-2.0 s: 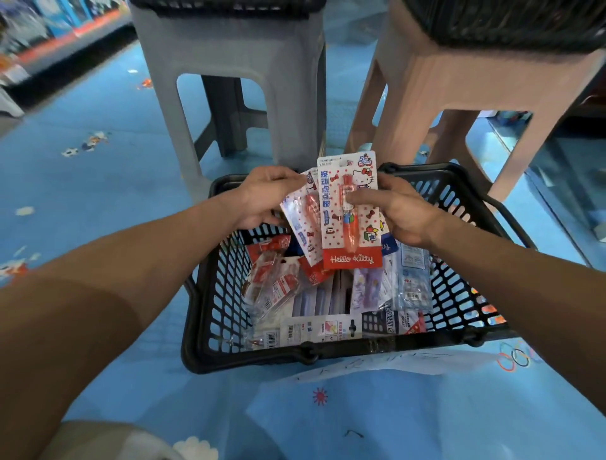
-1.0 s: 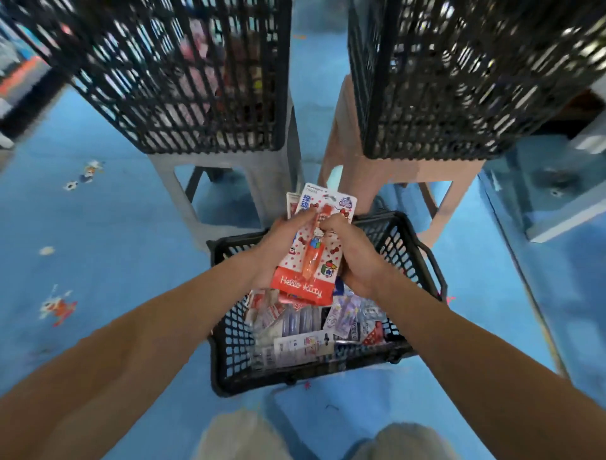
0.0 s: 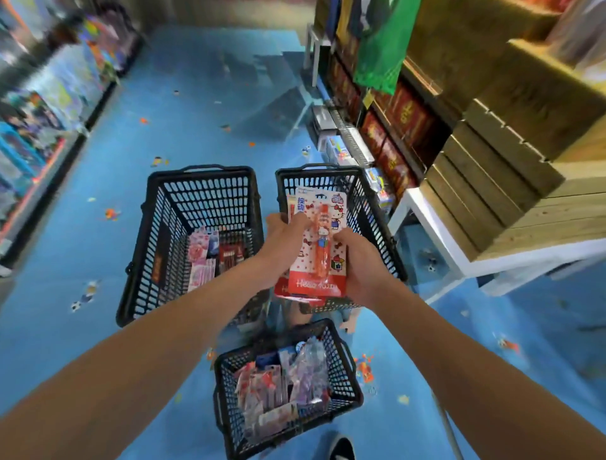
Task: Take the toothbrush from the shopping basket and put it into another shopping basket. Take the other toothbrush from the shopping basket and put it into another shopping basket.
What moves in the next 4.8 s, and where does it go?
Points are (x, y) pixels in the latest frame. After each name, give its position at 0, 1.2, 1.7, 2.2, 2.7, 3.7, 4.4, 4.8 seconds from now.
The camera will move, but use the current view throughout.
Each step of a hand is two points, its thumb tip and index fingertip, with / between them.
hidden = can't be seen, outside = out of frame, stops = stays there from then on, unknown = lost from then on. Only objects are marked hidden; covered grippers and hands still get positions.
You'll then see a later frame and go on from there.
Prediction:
bunch of Hello Kitty blister packs: (316, 247) (316, 279) (314, 284) (318, 282) (317, 284) (317, 284) hidden hidden
left hand: (308, 219)/(294, 223) (310, 269)/(306, 271) (310, 278)/(305, 276) (313, 278)/(301, 271) (316, 267)/(304, 259) (284, 398)/(279, 401) (250, 386)/(245, 381) (253, 386)/(250, 382)
right hand: (329, 237)/(317, 235) (319, 274)/(318, 275) (320, 281)/(319, 283) (328, 280)/(328, 280) (327, 260)/(331, 248) (311, 383)/(313, 375) (262, 388)/(268, 379) (265, 371)/(266, 375)

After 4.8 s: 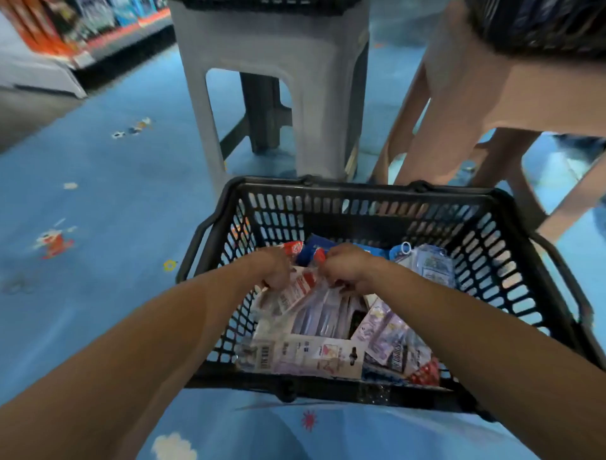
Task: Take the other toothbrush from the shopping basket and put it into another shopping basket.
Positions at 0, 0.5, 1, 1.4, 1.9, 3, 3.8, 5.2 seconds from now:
clear pack with red header: (295, 289) (324, 272) (332, 271) (333, 268) (322, 261) (362, 250) (372, 263) (374, 256)
clear pack with red header: (276, 270) (283, 274) (293, 265) (310, 245) (317, 249) (362, 248) (374, 261) (377, 253)
left hand: (287, 282)/(283, 278) (294, 293)/(290, 284) (307, 268)/(295, 251) (328, 233)/(332, 238) (328, 269)/(340, 255) (305, 287)/(295, 274) (294, 295)/(306, 293) (325, 254)/(329, 255)
right hand: (318, 259)/(318, 269) (328, 245)/(340, 246) (343, 240)/(342, 242) (339, 231)/(340, 233) (339, 229)/(335, 229) (351, 243)/(354, 245) (361, 254)/(364, 261) (368, 243)/(366, 250)

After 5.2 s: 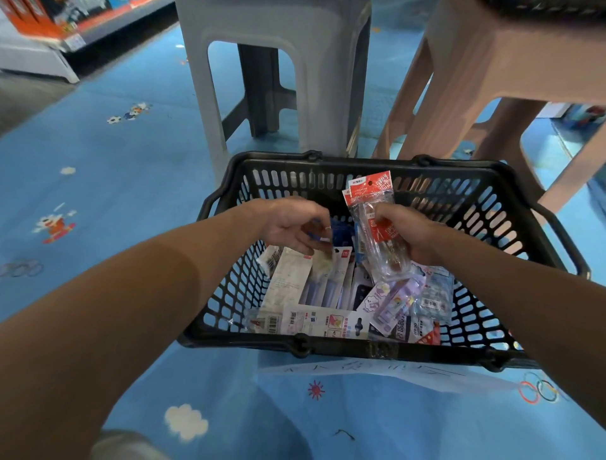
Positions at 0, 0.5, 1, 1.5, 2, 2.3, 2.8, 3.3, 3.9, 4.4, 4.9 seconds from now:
clear pack with red header: (377, 230) (389, 232) (370, 243) (373, 232) (359, 215) (353, 208) (367, 166) hidden hidden outside outside
clear pack with red header: (380, 227) (391, 229) (371, 241) (374, 230) (360, 213) (354, 205) (367, 164) hidden hidden outside outside
clear pack with red header: (263, 322) (263, 322) (265, 321) (309, 239) (340, 214) (337, 200) (362, 158) hidden hidden outside outside
left hand: (329, 228)/(333, 230) (321, 274)/(318, 274) (259, 327)/(255, 316) (291, 243)/(289, 243) (338, 202)/(339, 194) (346, 227)/(348, 210) (364, 194)/(380, 181) unknown
right hand: (371, 217)/(369, 224) (379, 220)/(383, 235) (356, 237)/(360, 248) (360, 227)/(358, 233) (338, 196)/(334, 210) (336, 173)/(319, 192) (355, 157)/(330, 168) unknown

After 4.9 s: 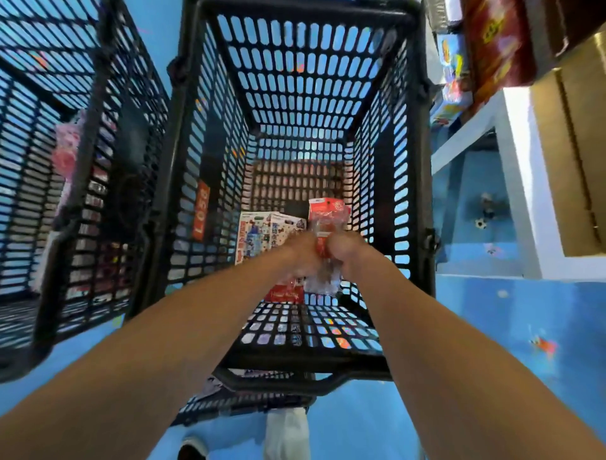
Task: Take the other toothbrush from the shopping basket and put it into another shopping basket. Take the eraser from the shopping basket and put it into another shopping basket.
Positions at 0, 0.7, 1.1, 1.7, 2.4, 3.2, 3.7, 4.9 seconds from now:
clear pack with red header: (325, 247) (310, 276) outside hidden hidden hidden hidden hidden
clear pack with red header: (325, 245) (310, 276) outside hidden hidden hidden hidden hidden
clear pack with red header: (324, 245) (308, 276) outside hidden hidden hidden hidden hidden
yellow eraser in clear packet: (227, 331) (227, 331) (227, 331) (227, 331) (221, 331) (227, 334) (205, 321) (227, 322)
yellow eraser in clear packet: (184, 333) (184, 333) (184, 333) (184, 333) (184, 333) (184, 333) (184, 333) (200, 333)
long white blister card: (196, 343) (196, 343) (196, 343) (196, 343) (198, 344) (199, 360) (201, 368) (201, 368)
left hand: (322, 280)/(324, 264) (277, 265)/(275, 259) outside (184, 390)/(177, 392) (195, 334)/(193, 322) (212, 347)/(211, 330) (205, 330)/(211, 317) (201, 322)/(191, 319)
right hand: (319, 236)/(316, 243) (306, 247)/(310, 246) outside (218, 394)/(223, 389) (229, 332)/(226, 324) (227, 331)/(222, 327) (204, 328)/(202, 320) (226, 324)/(223, 316)

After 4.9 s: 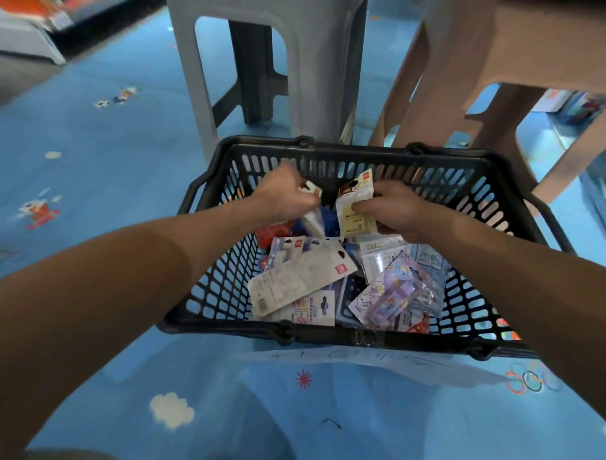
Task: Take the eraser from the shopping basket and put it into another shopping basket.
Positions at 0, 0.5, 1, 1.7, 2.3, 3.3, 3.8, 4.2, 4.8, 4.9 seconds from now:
yellow eraser in clear packet: (356, 207) (370, 174) (332, 202) (320, 212) (306, 227) (313, 211) (331, 207) (318, 207) (323, 202) (326, 210)
yellow eraser in clear packet: (312, 209) (359, 181) (325, 210) (314, 223) (300, 232) (308, 220) (327, 216) (314, 210) (322, 203) (325, 210)
purple blister pack: (388, 293) (388, 293) (388, 293) (435, 304) hidden (424, 329) hidden hidden hidden hidden
white blister card with colorful picture: (301, 309) (301, 309) (301, 309) (301, 309) (294, 316) (374, 265) (384, 291) stops
clear packs with white printed labels: (381, 256) (381, 256) (381, 256) (391, 256) (398, 250) (398, 250) (388, 262) (395, 267) (402, 272) (404, 273)
left hand: (312, 199)/(300, 187) (363, 174)/(331, 132) (334, 209)/(333, 203) (318, 215)/(317, 215) (308, 225)/(307, 222) (314, 211)/(314, 207) (331, 210)/(329, 209) (317, 202)/(318, 215) (331, 215)/(328, 212) (337, 219)/(333, 221)
right hand: (354, 208)/(349, 200) (371, 153)/(346, 169) (394, 236)/(383, 213) (432, 294)/(430, 289) (270, 326)/(278, 329) (387, 265)/(395, 267) (407, 286)/(410, 264) (386, 281)/(336, 244) (376, 268)/(352, 256) (392, 276)/(366, 250)

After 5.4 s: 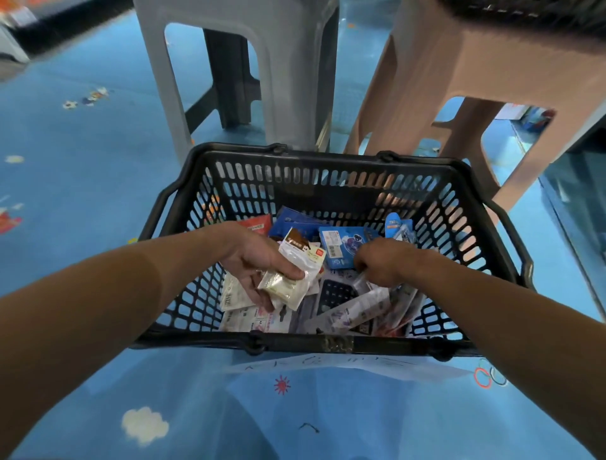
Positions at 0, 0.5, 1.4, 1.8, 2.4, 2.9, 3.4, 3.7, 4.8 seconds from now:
yellow eraser in clear packet: (295, 269) (273, 185) (285, 205) (301, 210) (296, 210) (299, 211) (304, 231) (303, 233) (314, 224)
yellow eraser in clear packet: (291, 272) (269, 182) (283, 206) (297, 211) (293, 209) (295, 210) (300, 234) (300, 235) (310, 226)
yellow eraser in clear packet: hidden hidden hidden hidden hidden (355, 258) hidden hidden (311, 225)
long white blister card: (248, 289) (254, 259) (243, 271) stops
blue pack with barcode label: (345, 247) (343, 247) (341, 249) (349, 251) (333, 244) (348, 233) (362, 222) (370, 215) (342, 247)
left hand: (299, 278)/(294, 290) (283, 191)/(284, 188) (294, 213)/(295, 210) (308, 219)/(310, 216) (304, 215)/(305, 218) (306, 217)/(306, 217) (309, 240)/(308, 249) (307, 241)/(306, 244) (304, 178)/(329, 231)
right hand: (367, 270)/(360, 268) (310, 255)/(281, 226) (356, 258)/(371, 253) (384, 267)/(382, 253) (343, 270)/(314, 242) (369, 245)/(366, 220) (361, 253)/(352, 247) (350, 257)/(336, 243) (337, 181)/(334, 192)

